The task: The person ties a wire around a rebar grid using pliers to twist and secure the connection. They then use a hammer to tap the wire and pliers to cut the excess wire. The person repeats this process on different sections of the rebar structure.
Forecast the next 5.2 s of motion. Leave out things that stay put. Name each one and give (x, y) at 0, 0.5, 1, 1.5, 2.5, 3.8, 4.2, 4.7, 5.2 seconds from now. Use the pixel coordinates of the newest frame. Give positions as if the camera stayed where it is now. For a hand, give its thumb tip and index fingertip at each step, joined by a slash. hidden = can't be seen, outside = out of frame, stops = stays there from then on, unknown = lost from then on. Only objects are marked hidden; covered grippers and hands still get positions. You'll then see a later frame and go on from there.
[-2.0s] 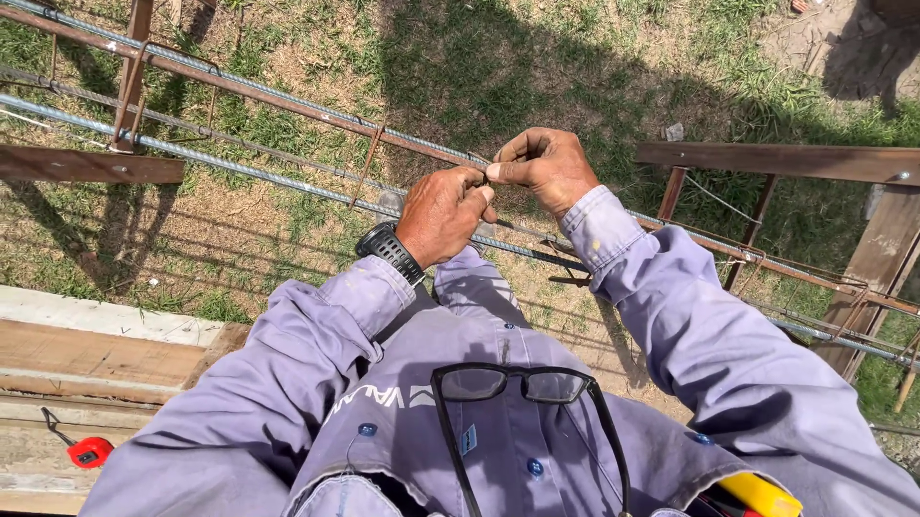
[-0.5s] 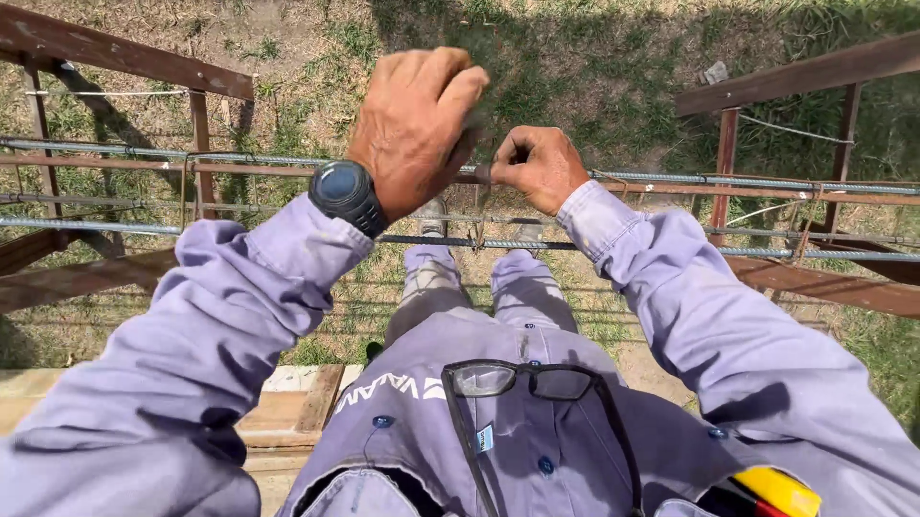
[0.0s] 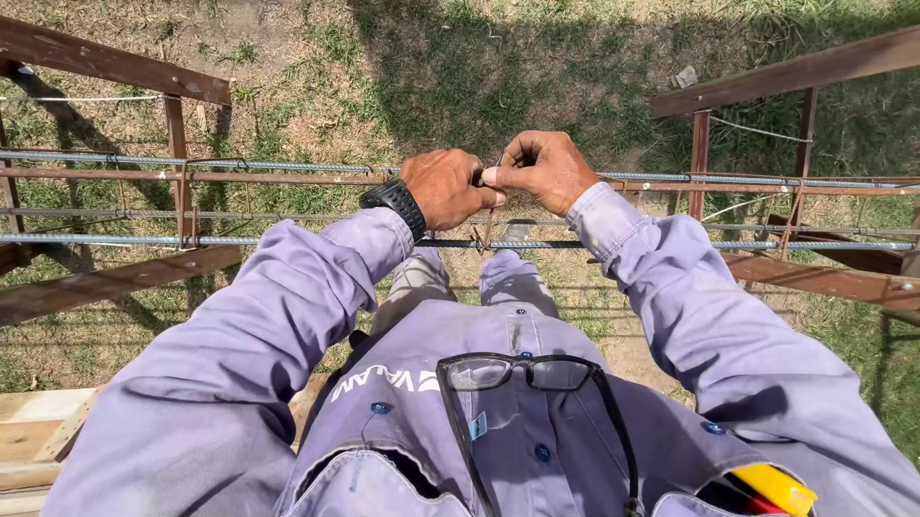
long steel end-cutting pliers: (600, 245) (600, 245) (600, 245) (600, 245) (600, 245) (817, 45) (625, 111) (578, 89) (548, 74)
thin tie wire: (487, 172) (496, 166) (499, 164) (500, 171) (514, 168) (490, 177) (487, 186) (494, 180) (494, 182)
left hand: (500, 197)/(472, 202) (503, 193)/(489, 176) (500, 196)/(497, 176) (502, 199)/(499, 177) (499, 195)/(495, 182) (505, 200)/(496, 173) (497, 202)/(492, 182) stops
right hand: (490, 180)/(503, 174) (495, 176)/(505, 171) (503, 155)/(511, 145) (503, 159)/(521, 144) (566, 183)/(581, 157) (738, 96)/(742, 110) (667, 132)/(722, 137) (645, 103)/(584, 90) (636, 57)/(565, 78)

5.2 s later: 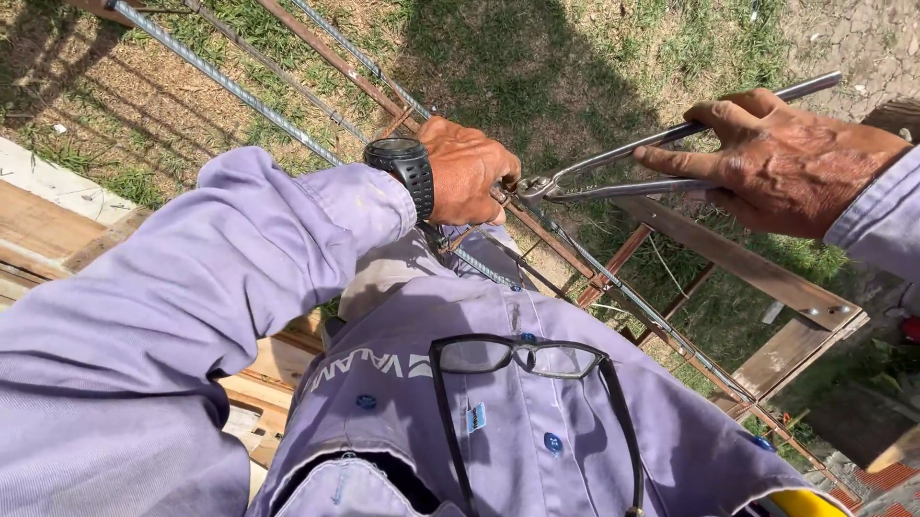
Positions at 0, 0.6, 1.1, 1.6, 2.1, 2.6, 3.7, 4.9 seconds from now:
long steel end-cutting pliers: (661, 158) (647, 154) (640, 163) (684, 163) (701, 190) (716, 222) (688, 203) (660, 176)
left hand: (495, 216)/(502, 194) (493, 217)/(503, 196) (492, 214)/(506, 196) (505, 218)/(514, 191) (655, 249)/(644, 243) (655, 248)/(642, 235) (641, 258)/(615, 240) (638, 230)/(610, 237)
right hand: (708, 187)/(643, 154) (702, 180)/(651, 120) (688, 162)/(703, 139) (743, 145)/(717, 126) (732, 161)/(723, 153) (771, 243)/(782, 225) (798, 190)/(794, 191) (789, 152)/(768, 127)

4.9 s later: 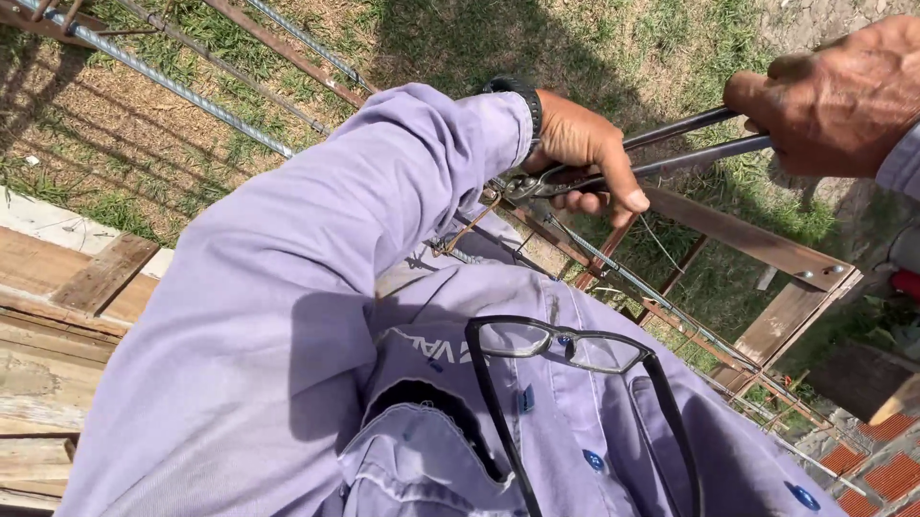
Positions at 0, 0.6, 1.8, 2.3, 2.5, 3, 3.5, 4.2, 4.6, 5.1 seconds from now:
long steel end-cutting pliers: (661, 149) (667, 160) (670, 140) (674, 144) (680, 159) (698, 231) (811, 234) (820, 318) (840, 403) (839, 286)
thin tie wire: hidden hidden hidden hidden (548, 166) (539, 179) hidden hidden hidden (364, 222)
left hand: (646, 205)/(617, 216) (633, 177)/(606, 171) (621, 164)/(603, 172) (625, 133)/(587, 160) (592, 116)/(580, 162) (561, 140)/(555, 147) (597, 134)/(566, 150) (572, 125)/(555, 147) (642, 149)/(590, 177) (366, 202)/(380, 216)
right hand: (785, 114)/(761, 92) (755, 177)/(772, 184) (746, 156)/(746, 125) (793, 91)/(784, 80) (814, 121)/(794, 98) (758, 234)/(834, 238) (805, 296)/(816, 333) (816, 352)/(779, 384) (889, 417)/(778, 383) (775, 332)/(771, 308)

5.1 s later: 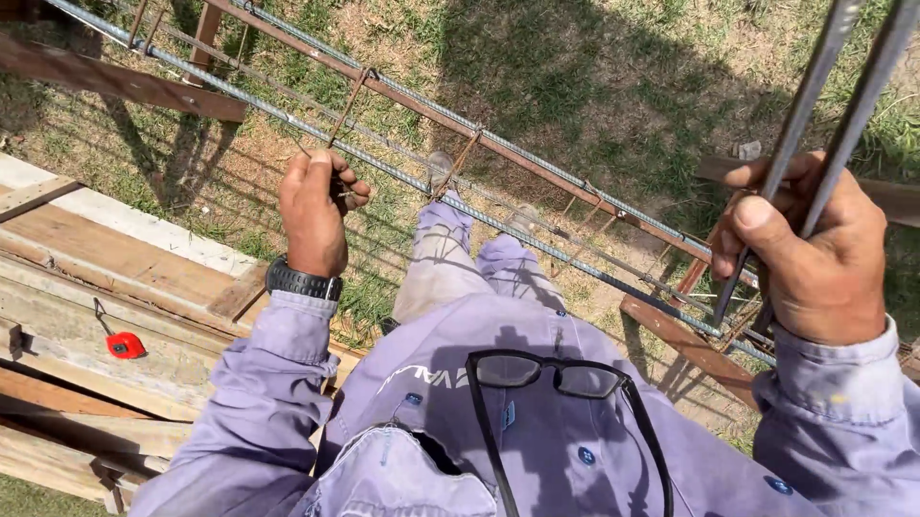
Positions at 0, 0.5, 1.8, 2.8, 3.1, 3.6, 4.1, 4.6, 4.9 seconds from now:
long steel end-cutting pliers: (812, 144) (597, 152) outside (683, 297) (652, 278) (629, 269) (660, 242) (655, 263) (704, 405)
thin tie wire: (323, 169) (418, 201) hidden (608, 219) (607, 219) (607, 218) (615, 201) (650, 203) (647, 285)
long rebar cage: (456, 165) (451, 169) (461, 167) (439, 158) (431, 148) (424, 155) (423, 142) (417, 146) (480, 168)
left hand: (323, 152)/(338, 164) (436, 192)/(414, 226) (391, 221)/(403, 236) (596, 239)/(595, 218) (593, 229)/(585, 225) (588, 224)/(583, 223) (602, 213)/(603, 197) (632, 228)/(633, 220) (639, 228)/(602, 206)
right hand: (738, 218)/(742, 196) (613, 184)/(620, 187) (875, 301)/(888, 282) (667, 291)/(679, 254) (642, 285)/(653, 240) (627, 285)/(636, 270) (657, 262)/(669, 256) (656, 282)/(665, 274) (680, 397)/(681, 364)

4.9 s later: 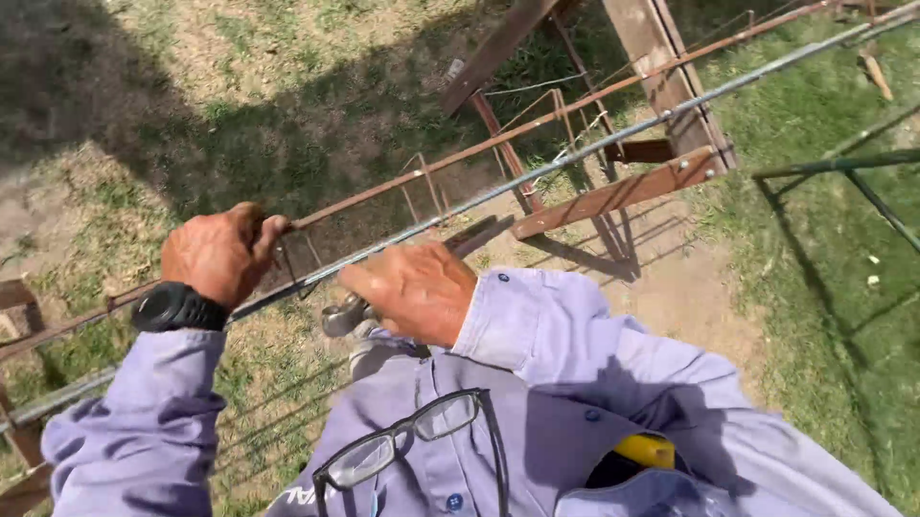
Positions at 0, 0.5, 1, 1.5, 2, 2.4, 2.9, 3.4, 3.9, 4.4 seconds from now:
long steel end-cutting pliers: (410, 276) (574, 309) (596, 415) (728, 384) (791, 358) (861, 303) outside (809, 62) hidden hidden
thin tie wire: (336, 240) (442, 319) (551, 401) (709, 342) (783, 332) (849, 290) (864, 237) (880, 181) (897, 123) outside
long rebar cage: (216, 287) (597, 329) stops
left hand: (276, 218)/(253, 229) (465, 335)/(458, 331) (549, 405)/(517, 399) (720, 329)/(700, 328) (808, 312)/(779, 321) (851, 283)/(827, 279) (832, 147)/(807, 170) (824, 121)/(817, 142) outside/(912, 124) outside
right hand: (389, 290)/(351, 272) (541, 306)/(540, 292) (572, 406)/(561, 403) (711, 364)/(702, 350) (775, 351)/(764, 336) (866, 305)/(849, 296) outside (798, 62)/(805, 56) (891, 84)/(866, 122) outside

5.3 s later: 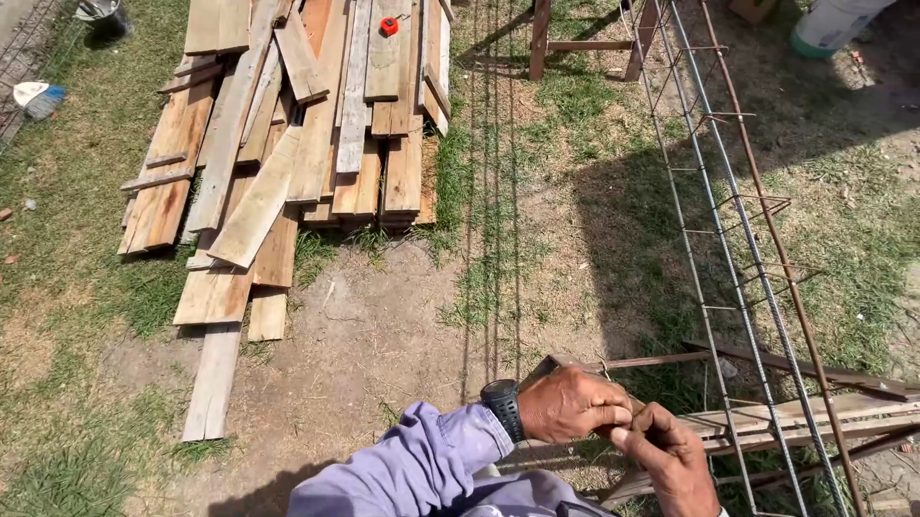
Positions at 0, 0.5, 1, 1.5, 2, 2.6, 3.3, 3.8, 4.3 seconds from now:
thin tie wire: (628, 421) (619, 402) (589, 382) (580, 440) (587, 439) hidden hidden (529, 311) (551, 334)
left hand: (630, 416)/(633, 424) (610, 403)/(612, 416) (585, 383)/(582, 397) (569, 441)/(563, 445) (552, 436)/(571, 441) (523, 398)/(518, 408) (497, 423)/(503, 424) (501, 303)/(511, 319) (519, 321)/(511, 339)
right hand: (617, 437)/(643, 448) (625, 430)/(629, 420) (593, 391)/(595, 409) (571, 448)/(575, 452) (569, 439)/(567, 448) (580, 415)/(586, 413) unknown

